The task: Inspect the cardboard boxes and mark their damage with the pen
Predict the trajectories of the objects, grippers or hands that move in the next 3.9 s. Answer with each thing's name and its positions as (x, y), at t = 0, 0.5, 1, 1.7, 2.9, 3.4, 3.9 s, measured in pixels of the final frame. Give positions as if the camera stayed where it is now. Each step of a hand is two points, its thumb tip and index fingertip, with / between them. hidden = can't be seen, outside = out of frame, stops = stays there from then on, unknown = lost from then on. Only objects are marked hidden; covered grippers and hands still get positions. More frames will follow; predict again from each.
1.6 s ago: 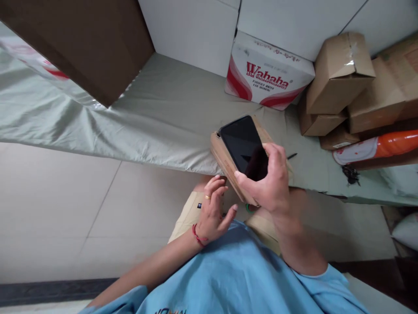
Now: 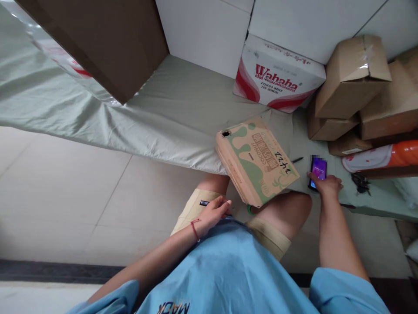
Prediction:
coconut-print cardboard box marked 2422: (256, 161) (256, 161) (272, 156) (266, 148) (281, 165) (248, 156) (243, 171)
left hand: (235, 201)/(228, 208) (227, 179)/(239, 189) (253, 213)/(260, 199) (233, 164)/(236, 163) (242, 157)/(248, 140) (199, 180)/(199, 173) (191, 173)/(209, 167)
right hand: (308, 171)/(321, 174) (298, 169)/(291, 164) (282, 183)/(284, 178) (301, 184)/(291, 174) (295, 200)/(294, 191) unknown

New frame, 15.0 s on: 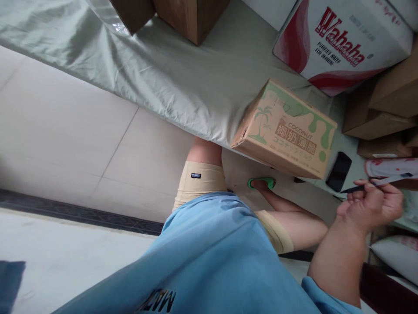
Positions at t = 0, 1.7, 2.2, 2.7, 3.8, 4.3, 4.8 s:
coconut-print cardboard box with corner hole: (286, 131) (286, 131) (286, 131) (306, 142) (290, 137) (333, 139) (306, 133)
black and clear pen: (377, 182) (305, 135) (349, 180) (356, 178) (362, 244) (352, 196) (347, 174)
right hand: (367, 189)/(376, 185) (329, 135)/(314, 140) (339, 173)/(326, 171) (346, 173)/(334, 180) (324, 209)/(357, 182) unknown

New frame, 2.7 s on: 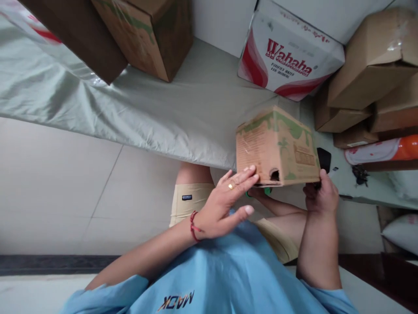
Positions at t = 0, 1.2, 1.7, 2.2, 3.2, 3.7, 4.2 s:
coconut-print cardboard box with corner hole: (278, 148) (250, 152) (286, 147) (272, 142) (285, 138) (288, 166) (293, 165)
black and clear pen: (332, 172) (325, 239) (321, 193) (320, 170) (334, 191) (341, 200) hidden
left hand: (251, 212)/(260, 176) (187, 158)/(190, 142) (222, 170)/(228, 129) (228, 162)/(229, 134) (217, 160)/(221, 160) (269, 223)/(298, 198) (262, 215)/(281, 196)
right hand: (322, 169)/(316, 177) (293, 211)/(306, 183) unknown

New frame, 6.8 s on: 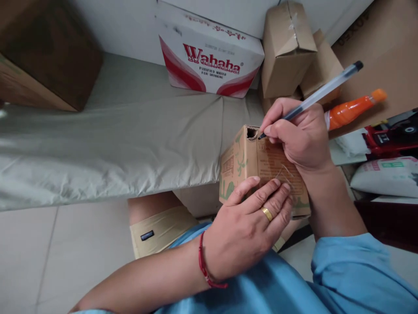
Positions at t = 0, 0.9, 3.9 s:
coconut-print cardboard box with corner hole: (263, 173) (263, 169) (247, 169)
black and clear pen: (311, 99) (296, 96) hidden
left hand: (285, 220)/(292, 201) (285, 215)/(293, 195) (263, 205)/(273, 200)
right hand: (260, 123)/(265, 135) (257, 119)/(263, 131) (276, 196)/(316, 152)

